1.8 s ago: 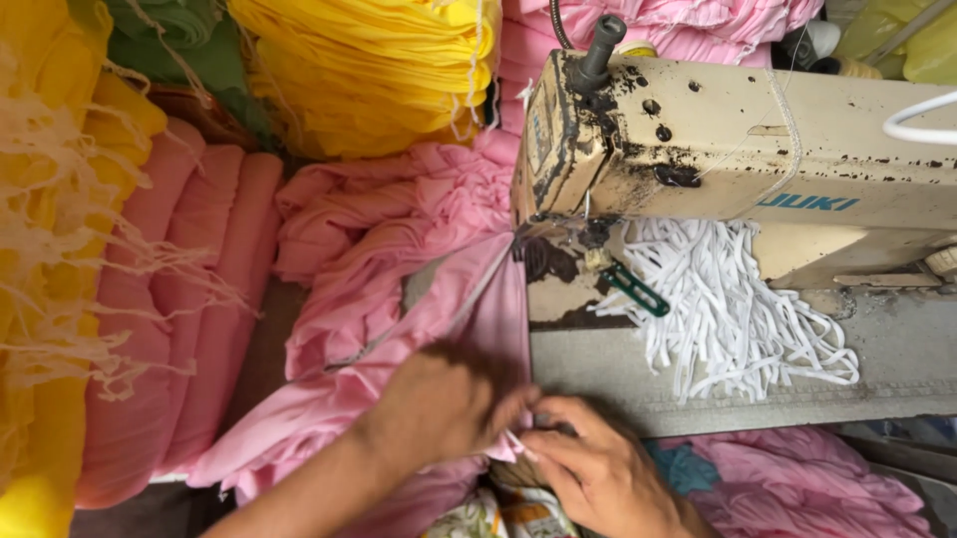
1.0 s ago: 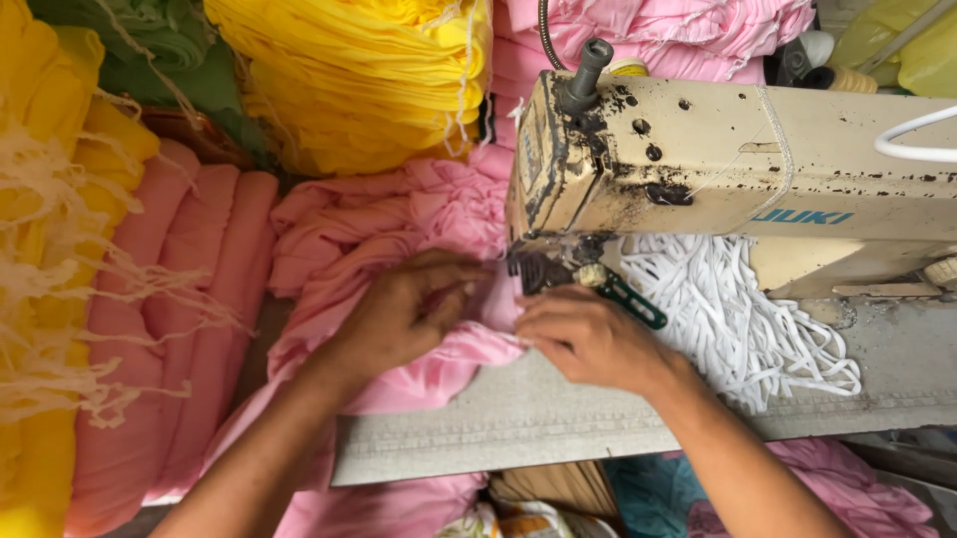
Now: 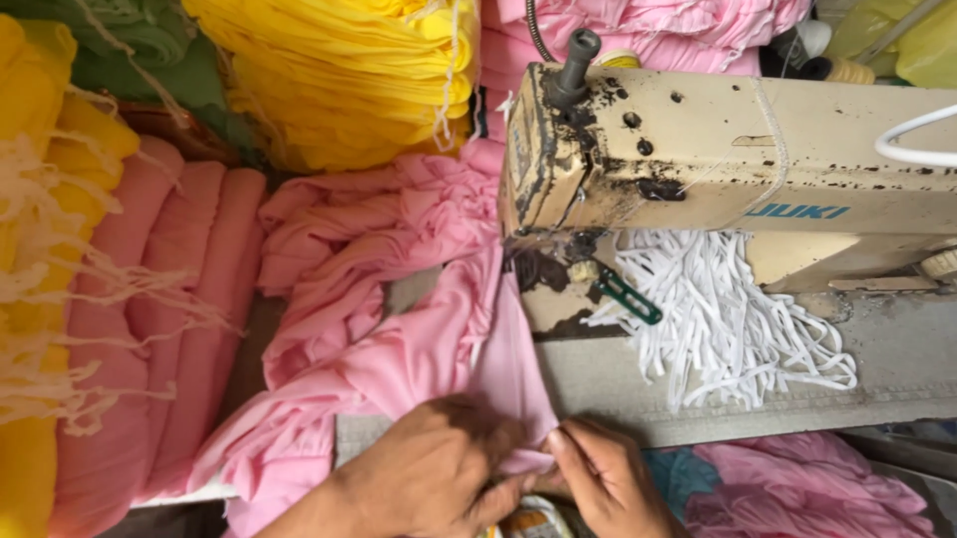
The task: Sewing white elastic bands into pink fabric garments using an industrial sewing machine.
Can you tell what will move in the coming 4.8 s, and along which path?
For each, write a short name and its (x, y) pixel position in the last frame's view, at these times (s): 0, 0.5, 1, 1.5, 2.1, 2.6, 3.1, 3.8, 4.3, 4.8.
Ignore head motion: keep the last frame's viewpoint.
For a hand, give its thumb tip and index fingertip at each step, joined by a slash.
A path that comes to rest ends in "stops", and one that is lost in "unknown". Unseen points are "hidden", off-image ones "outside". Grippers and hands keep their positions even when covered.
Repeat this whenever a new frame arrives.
pink fabric garment: (411, 341) (411, 350) (407, 330) (393, 295) (408, 304) (392, 306) (394, 306) (389, 312) (401, 315) (411, 310)
green thread snips: (628, 296) (628, 296) (628, 296) (628, 296) (628, 296) (628, 296) (621, 283) (541, 309) (577, 303) (637, 299)
left hand: (536, 486)/(519, 441) (521, 506)/(544, 464) (496, 386)/(487, 380) (483, 333)/(508, 304) (494, 444)/(484, 425) (502, 310)/(497, 297) (497, 325)/(504, 309) (481, 327)/(486, 321) (494, 439)/(528, 429) outside
right hand: (554, 437)/(555, 465) (540, 444)/(551, 368) (523, 459)/(513, 457) (526, 369)/(509, 368) (529, 381)/(504, 367) (533, 447)/(528, 410) (606, 271)/(602, 259) (535, 324)/(533, 302) (568, 311)/(579, 290) (515, 422)/(529, 393)

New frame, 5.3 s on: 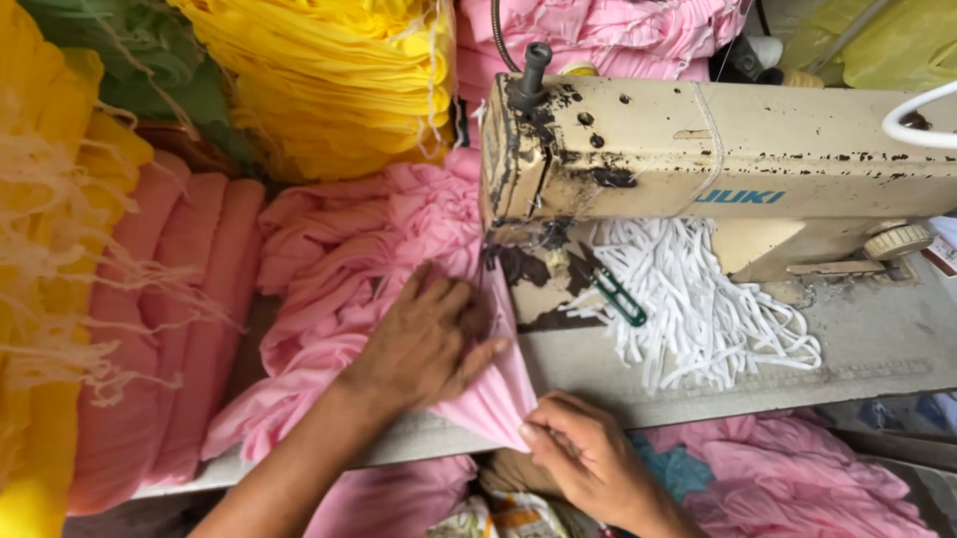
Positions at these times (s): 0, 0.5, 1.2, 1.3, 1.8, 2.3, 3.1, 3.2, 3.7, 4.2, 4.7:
pink fabric garment: (381, 306) (411, 350) (389, 315) (383, 306) (396, 273) (412, 339) (391, 327) (382, 312) (386, 282) (412, 316) (403, 316)
left hand: (510, 357)/(487, 330) (513, 501)/(530, 468) (480, 363)/(508, 334) (478, 344)/(504, 317) (438, 322)/(439, 327) (516, 482)/(516, 449) (476, 374)/(506, 344) (479, 358)/(503, 333) (439, 376)/(436, 359) (481, 373)/(499, 347) (481, 359)/(504, 321)
right hand: (525, 431)/(530, 443) (525, 447)/(511, 424) (518, 430)/(506, 429) (514, 406)/(504, 404) (487, 350)/(470, 323) (528, 424)/(530, 436) (511, 439)/(499, 437) (511, 420)/(496, 414) (497, 320)/(479, 309) (516, 479)/(505, 474) (519, 455)/(509, 450)

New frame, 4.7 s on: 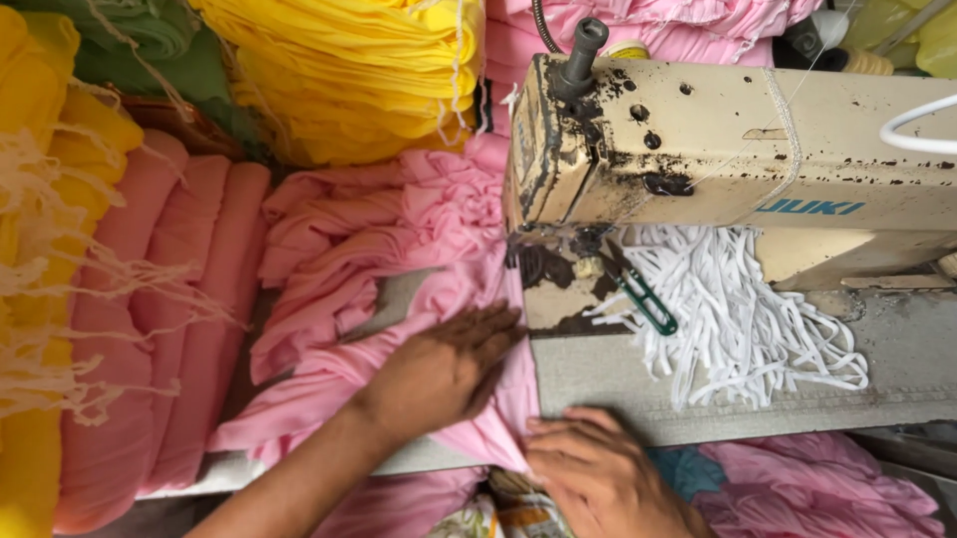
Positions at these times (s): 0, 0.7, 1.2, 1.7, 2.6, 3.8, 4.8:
pink fabric garment: (416, 306) (391, 284) (372, 251) stops
pink fabric garment: hidden hidden hidden (415, 482) outside (511, 376) (509, 397)
left hand: (500, 366)/(525, 325) (501, 339)/(513, 307) (453, 297)/(469, 281) (425, 476)/(430, 469) outside (482, 237)/(490, 228) (262, 465)/(267, 444)
right hand: (537, 469)/(526, 464) (522, 387)/(510, 382) (466, 390)/(459, 316) (472, 451)/(465, 430) outside (631, 256)/(637, 243) (643, 383)/(637, 365)

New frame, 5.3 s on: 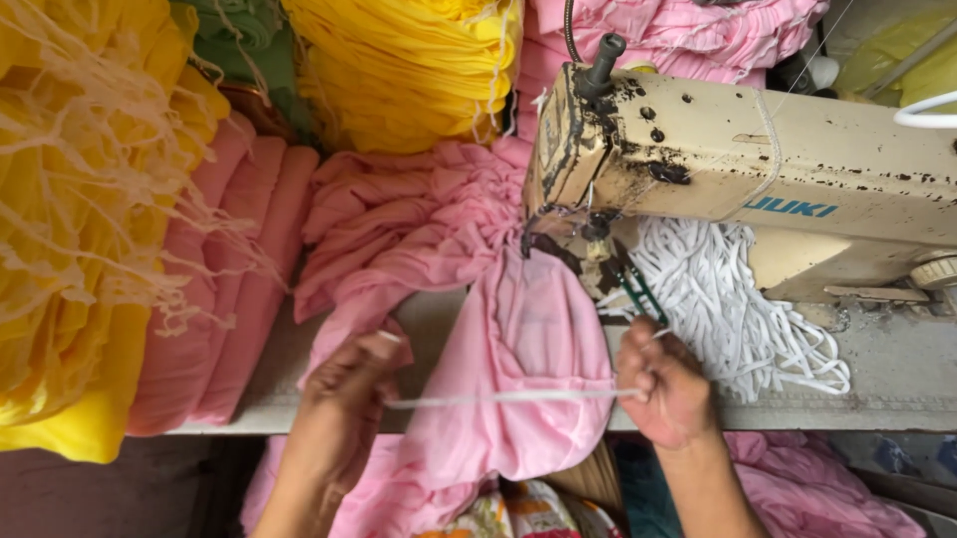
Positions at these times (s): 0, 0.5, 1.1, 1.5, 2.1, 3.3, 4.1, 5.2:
pink fabric garment: (404, 232) (404, 232) (404, 232) (404, 232) (404, 232) (404, 232) (404, 232) (433, 223)
pink fabric garment: (516, 374) (516, 374) (524, 387) (528, 382) (527, 377) (533, 384) (488, 371) (477, 360)
white elastic band: (508, 396) (494, 457) (521, 350) (524, 370) (527, 361) hidden hidden (505, 287)
left hand: (387, 356)/(396, 344) (499, 391)/(508, 350) (517, 268)/(521, 259) (514, 281)/(515, 273) (513, 279)/(522, 270) (568, 298)/(542, 242) (525, 288)/(535, 268) (447, 253)/(437, 184)
right hand: (642, 351)/(635, 340) (504, 392)/(510, 380) (540, 279)/(536, 268) (538, 287)/(539, 278) (554, 292)/(532, 292) (826, 275)/(835, 273) (629, 291)/(636, 274) (601, 338)/(619, 287)

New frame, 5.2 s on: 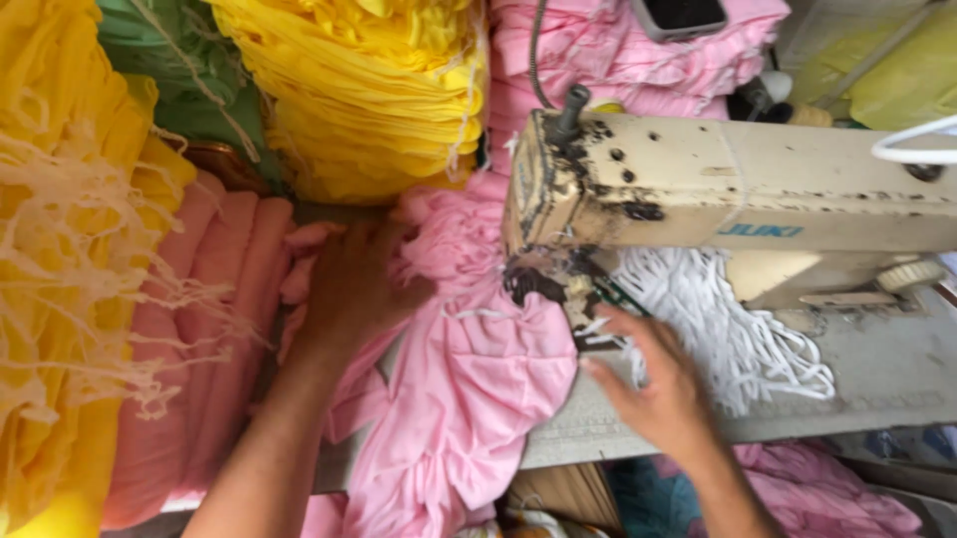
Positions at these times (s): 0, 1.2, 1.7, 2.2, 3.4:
pink fabric garment: (411, 262) (791, 520) (814, 525) stops
pink fabric garment: (464, 396) (464, 396) (468, 383) (441, 380) (424, 407)
left hand: (427, 291)/(412, 224) (464, 497)/(475, 467) (477, 498)/(482, 472) (432, 377)/(466, 334) (495, 520)/(521, 491)
right hand: (587, 366)/(601, 314) (915, 534)/(912, 533) (579, 374)/(570, 357) (495, 476)/(500, 469) (534, 464)/(513, 422)

